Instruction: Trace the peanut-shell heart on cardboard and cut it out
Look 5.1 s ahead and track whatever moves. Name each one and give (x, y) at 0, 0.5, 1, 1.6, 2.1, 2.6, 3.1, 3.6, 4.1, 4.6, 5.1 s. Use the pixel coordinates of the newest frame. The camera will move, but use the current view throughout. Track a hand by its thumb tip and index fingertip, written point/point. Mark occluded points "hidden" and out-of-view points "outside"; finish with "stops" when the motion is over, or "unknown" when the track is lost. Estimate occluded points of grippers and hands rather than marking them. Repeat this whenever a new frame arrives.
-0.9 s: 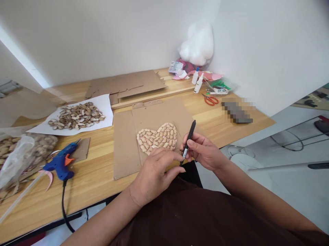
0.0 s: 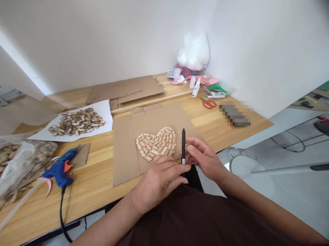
black pen: (184, 147) (205, 133) (187, 119) (183, 118) (184, 135) (184, 135) (185, 135) (185, 134) (182, 147) (174, 153) (173, 153)
left hand: (186, 181)/(190, 168) (169, 155)/(176, 147) (165, 150)/(171, 142) (163, 151)/(170, 142) (166, 163)/(170, 144) (163, 162)/(170, 143) (165, 162)/(170, 144) (165, 162)/(170, 144) (162, 162)/(170, 144) stops
right hand: (188, 148)/(183, 142) (197, 135)/(192, 130) (183, 118)/(178, 122) (178, 116)/(175, 115) (179, 135)/(174, 133) (179, 136)/(174, 134) (179, 136)/(175, 134) (179, 136)/(175, 133) (174, 157)/(171, 151) (169, 163)/(165, 158) (169, 162)/(164, 157)

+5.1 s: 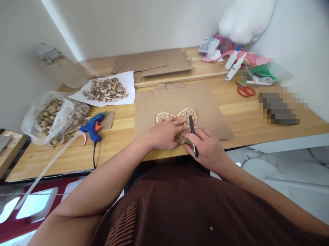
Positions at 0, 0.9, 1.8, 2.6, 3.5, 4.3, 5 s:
black pen: (194, 136) (176, 89) (146, 106) (144, 106) (148, 100) (151, 98) (152, 98)
left hand: (179, 142)/(190, 128) (181, 134)/(188, 124) stops
right hand: (187, 143)/(183, 137) (167, 92)/(164, 93) (142, 111)/(148, 115) (142, 111)/(147, 114) (145, 104)/(148, 109) (148, 102)/(150, 107) (148, 101)/(151, 106)

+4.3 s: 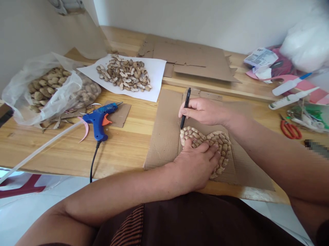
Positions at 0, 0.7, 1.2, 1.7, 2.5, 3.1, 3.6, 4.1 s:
black pen: (186, 108) (187, 108) (190, 108) (191, 108) (199, 108) (212, 112) (223, 120) (223, 119)
right hand: (180, 112)/(179, 118) (182, 111)/(182, 117) (184, 111)/(182, 117) (186, 111)/(184, 117) (193, 109)/(190, 114) (205, 114)/(201, 118) (218, 122)/(211, 126) (218, 123)/(211, 126)

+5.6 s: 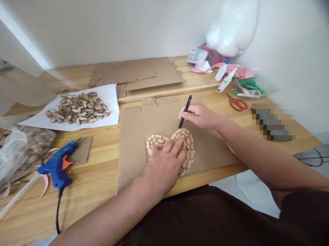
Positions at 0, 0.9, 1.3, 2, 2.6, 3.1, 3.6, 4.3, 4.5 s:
black pen: (185, 112) (189, 113) (191, 114) (198, 115) (205, 123) (209, 133) (211, 153) (206, 191) (201, 199)
right hand: (181, 115)/(180, 119) (185, 116)/(181, 119) (187, 116)/(184, 119) (193, 118)/(189, 120) (200, 126)/(196, 127) (203, 137)/(199, 138) (202, 157)/(199, 155) (198, 187)/(194, 188) (194, 194)/(191, 197)

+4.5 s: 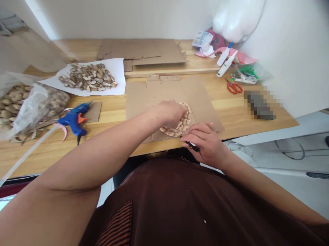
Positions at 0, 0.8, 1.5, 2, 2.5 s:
black pen: (192, 145) (197, 138) (193, 145) (187, 148) (194, 153)
right hand: (187, 142)/(184, 144) (187, 139)/(184, 138) (186, 144)/(183, 143) (180, 147)/(178, 144) (186, 150)/(184, 147)

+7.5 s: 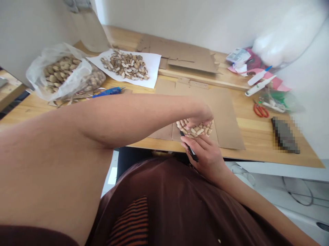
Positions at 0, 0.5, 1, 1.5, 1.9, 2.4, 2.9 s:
black pen: (189, 147) (195, 152) (201, 156) (213, 157) (216, 158) (226, 160) (194, 132)
right hand: (186, 146)/(182, 139) (192, 151)/(186, 144) (198, 156)/(193, 148) (206, 157)/(204, 150) (210, 157)/(207, 150) (214, 158)/(211, 153) (189, 132)/(185, 127)

